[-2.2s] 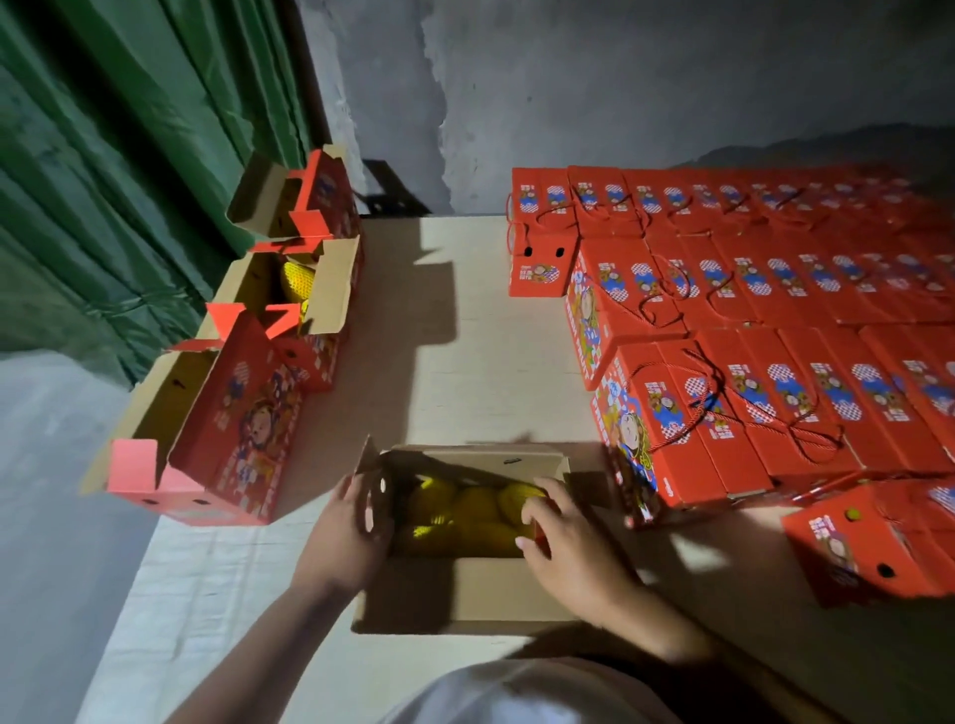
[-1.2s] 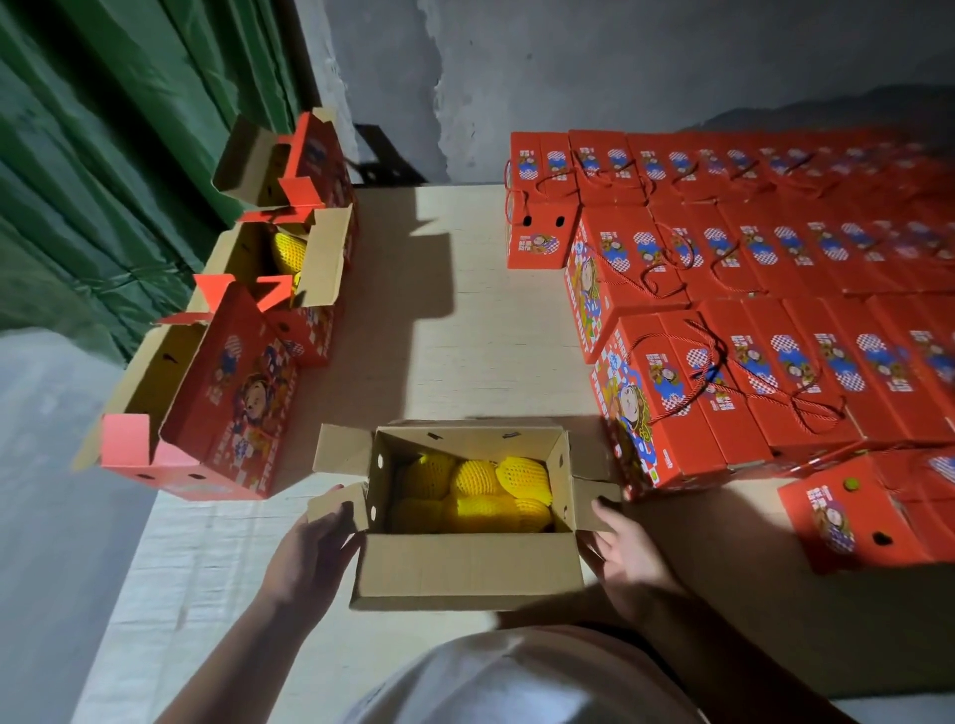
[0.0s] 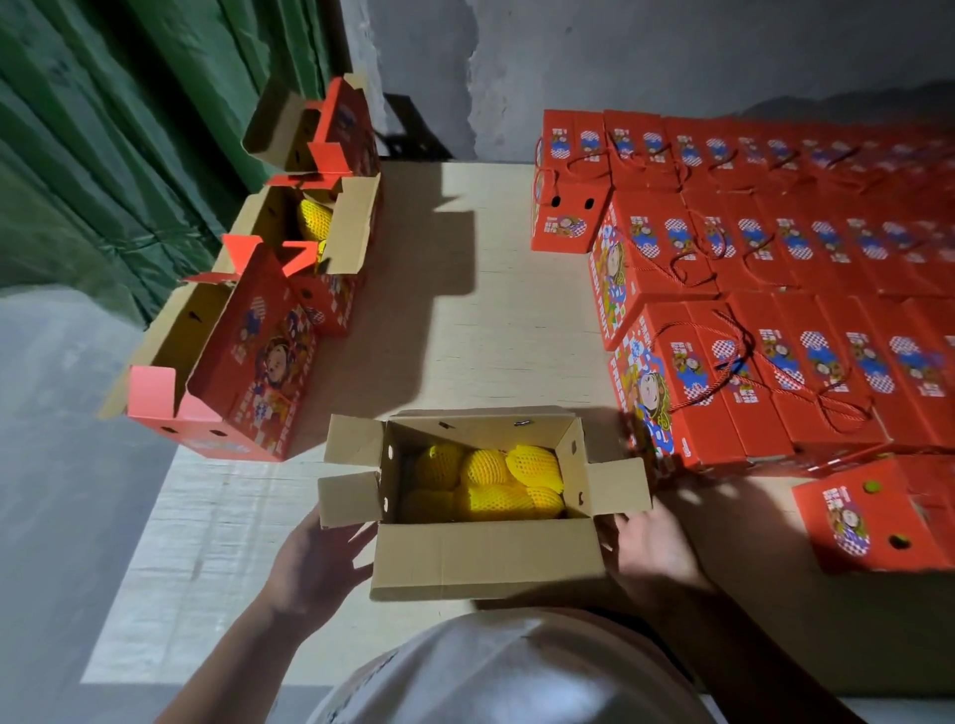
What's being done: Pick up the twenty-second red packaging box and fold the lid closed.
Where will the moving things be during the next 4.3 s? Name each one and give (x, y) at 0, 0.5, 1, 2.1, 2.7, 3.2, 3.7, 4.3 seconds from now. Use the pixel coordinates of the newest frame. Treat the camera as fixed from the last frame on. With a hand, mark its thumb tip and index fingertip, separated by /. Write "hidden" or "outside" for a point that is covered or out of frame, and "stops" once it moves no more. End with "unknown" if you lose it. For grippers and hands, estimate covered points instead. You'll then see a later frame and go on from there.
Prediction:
left hand: (349, 499)/(366, 482) (379, 486)/(405, 480) (386, 491)/(385, 467) (420, 499)/(397, 443) (419, 502)/(399, 448) unknown
right hand: (608, 505)/(603, 493) (588, 485)/(565, 490) (573, 495)/(566, 481) (560, 484)/(568, 441) (570, 492)/(565, 455) unknown

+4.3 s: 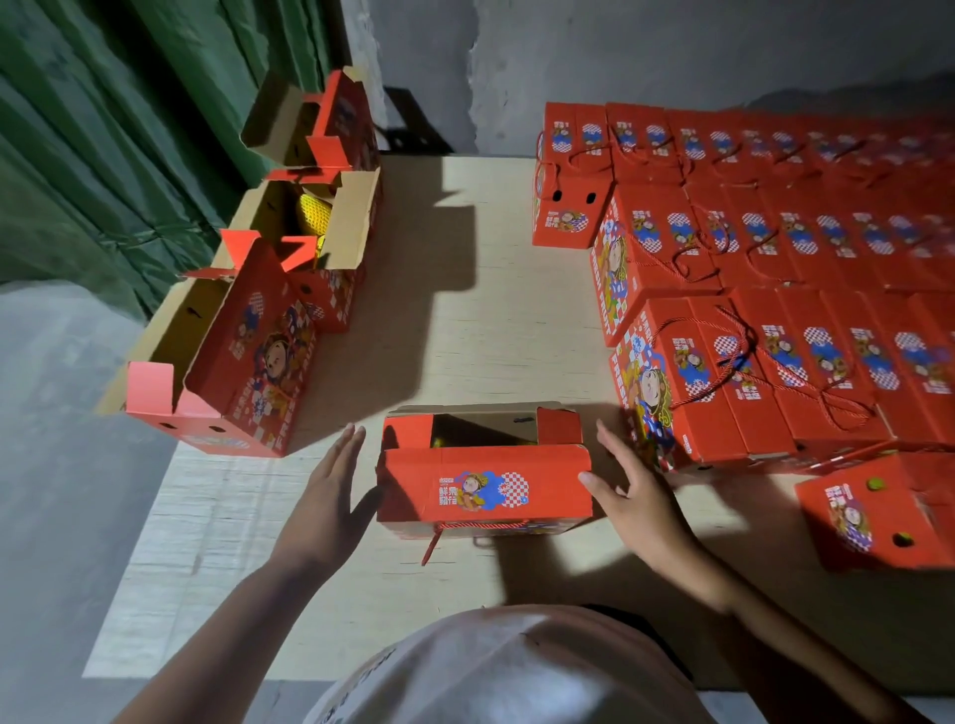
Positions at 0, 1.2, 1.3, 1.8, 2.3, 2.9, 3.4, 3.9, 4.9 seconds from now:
left hand: (383, 485)/(358, 427) (427, 525)/(423, 446) (427, 526)/(423, 447) (427, 522)/(422, 448) (430, 528)/(397, 451) (436, 528)/(397, 452) (409, 447)/(368, 419) (385, 381)/(371, 373) (432, 470)/(409, 406)
right hand: (583, 475)/(597, 422) (545, 521)/(555, 444) (546, 521)/(553, 446) (547, 521)/(551, 456) (549, 528)/(561, 452) (544, 535)/(560, 452) (556, 451)/(590, 409) (588, 370)/(588, 371) (553, 469)/(558, 441)

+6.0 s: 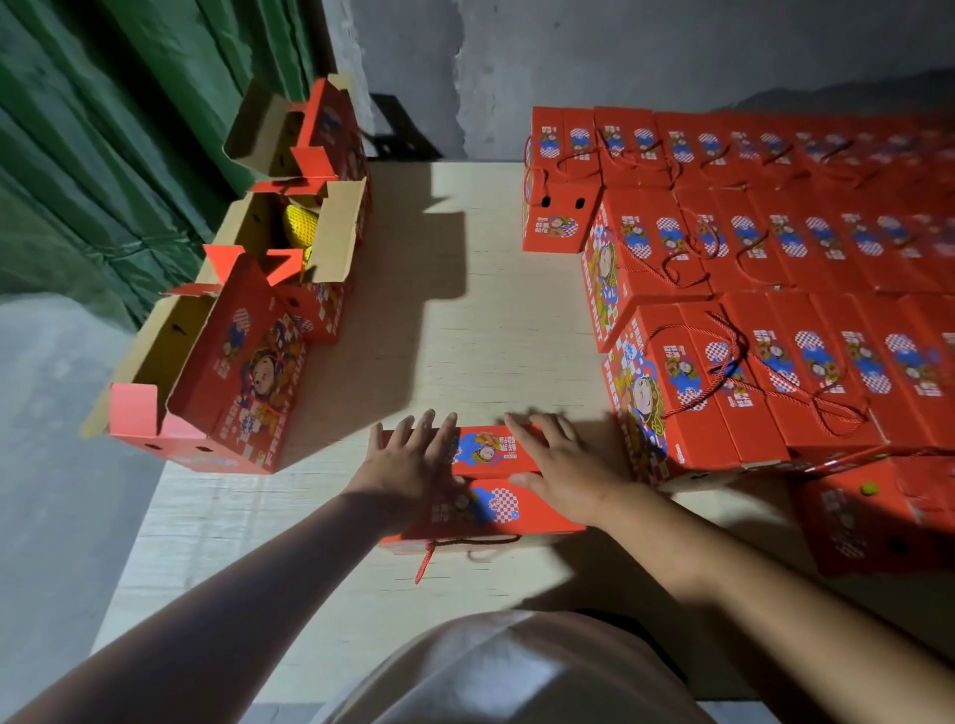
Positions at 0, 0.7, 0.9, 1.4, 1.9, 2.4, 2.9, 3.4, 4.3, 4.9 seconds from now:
red cardboard fruit gift box: (477, 484) (477, 484) (475, 484) (477, 484) (500, 462) (531, 454) (530, 453) (532, 448) (556, 439) (546, 464)
left hand: (458, 473)/(450, 411) (388, 456)/(393, 422) (388, 464)/(370, 433) (391, 470)/(420, 514) (460, 462)/(455, 440) (497, 474)/(487, 458) (463, 475)/(477, 474) (452, 367)/(448, 363) (476, 355)/(473, 342) (462, 423)/(470, 411)
right hand: (510, 471)/(512, 410) (559, 450)/(569, 417) (559, 454)/(559, 429) (556, 455)/(554, 430) (568, 511)/(580, 493) (554, 548)/(576, 499) (569, 426)/(588, 419) (630, 351)/(621, 334) (656, 343)/(646, 319) (627, 409)/(615, 399)

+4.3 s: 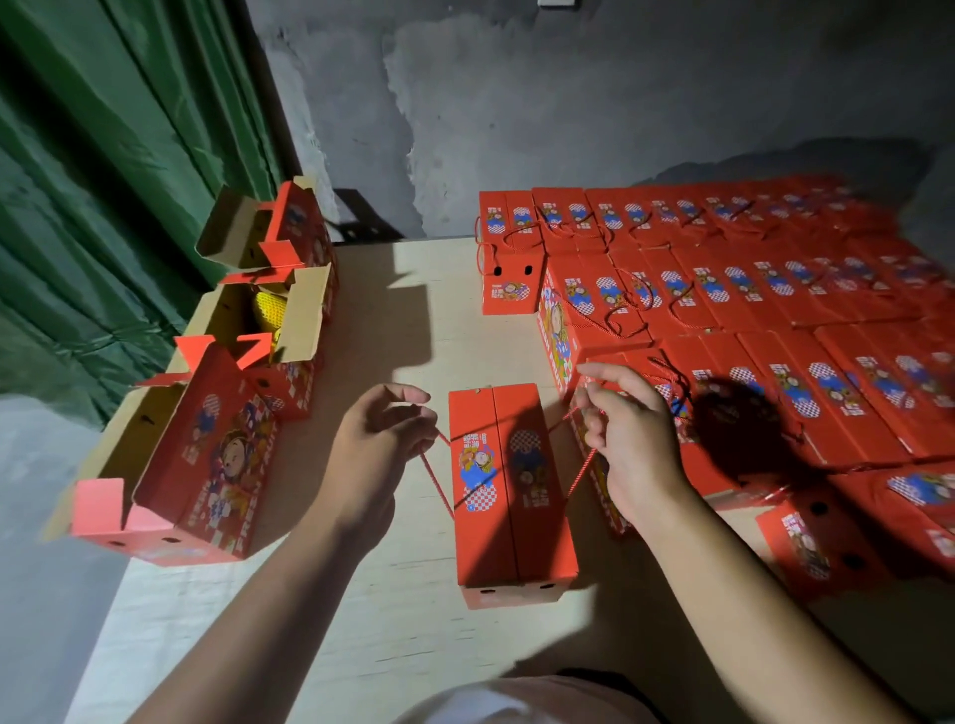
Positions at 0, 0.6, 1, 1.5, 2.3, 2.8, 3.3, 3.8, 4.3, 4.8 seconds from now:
red cardboard fruit gift box: (510, 491) (508, 516) (507, 514) (506, 514) (509, 489) (514, 450) (516, 406) (518, 355) (520, 330) (526, 316)
left hand: (429, 419)/(426, 408) (424, 485)/(431, 473) (477, 636)/(474, 535) (472, 622)/(486, 546) (471, 571)/(491, 511) (469, 517)/(493, 461) (478, 458)/(497, 409) (487, 382)/(503, 343) (494, 350)/(506, 312) (456, 365)/(459, 338)
right hand: (591, 393)/(579, 372) (578, 456)/(565, 447) (510, 635)/(491, 546) (535, 633)/(495, 550) (523, 577)/(494, 513) (535, 527)/(503, 464) (543, 451)/(508, 409) (532, 395)/(510, 350) (534, 354)/(513, 318) (483, 349)/(482, 314)

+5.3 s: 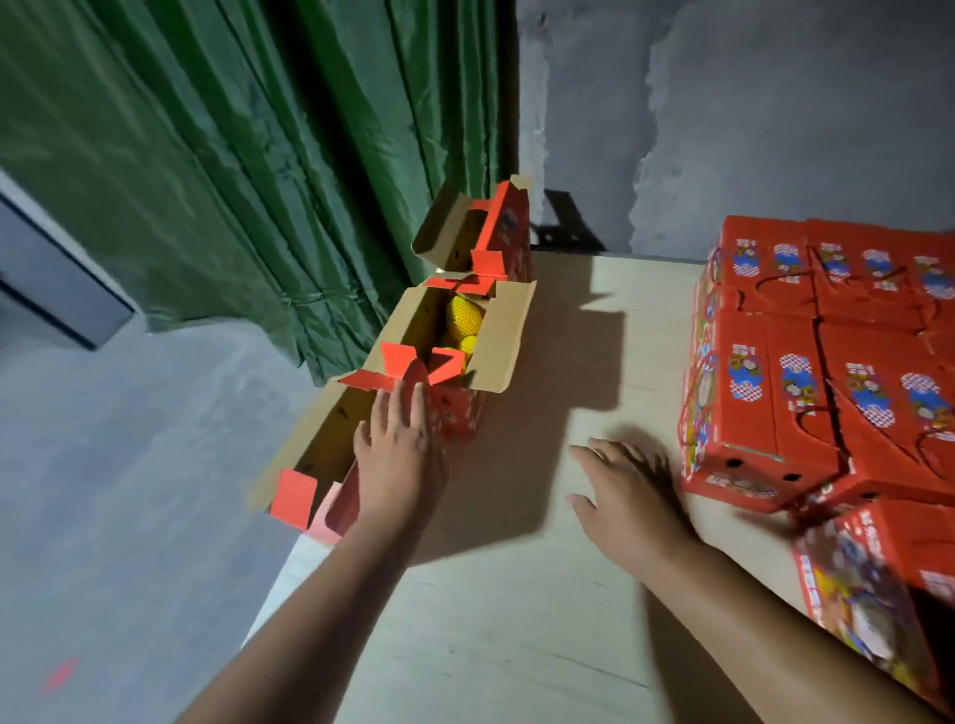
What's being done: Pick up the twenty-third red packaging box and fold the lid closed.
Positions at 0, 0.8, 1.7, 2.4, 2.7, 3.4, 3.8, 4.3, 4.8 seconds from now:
red cardboard fruit gift box: (343, 466) (379, 472) (522, 627) (539, 652) (534, 644) stops
left hand: (439, 435)/(411, 382) (370, 501)/(387, 504) outside (450, 700)/(458, 715) (427, 719)/(449, 638) outside/(441, 670) (446, 721)/(447, 676) (449, 690)/(468, 648) outside/(487, 667)
right hand: (569, 492)/(569, 448) (623, 540)/(626, 493) (721, 619)/(721, 603) outside/(666, 684) outside/(667, 663) outside/(647, 708) outside/(656, 666) (642, 707)/(646, 647) outside/(634, 685)

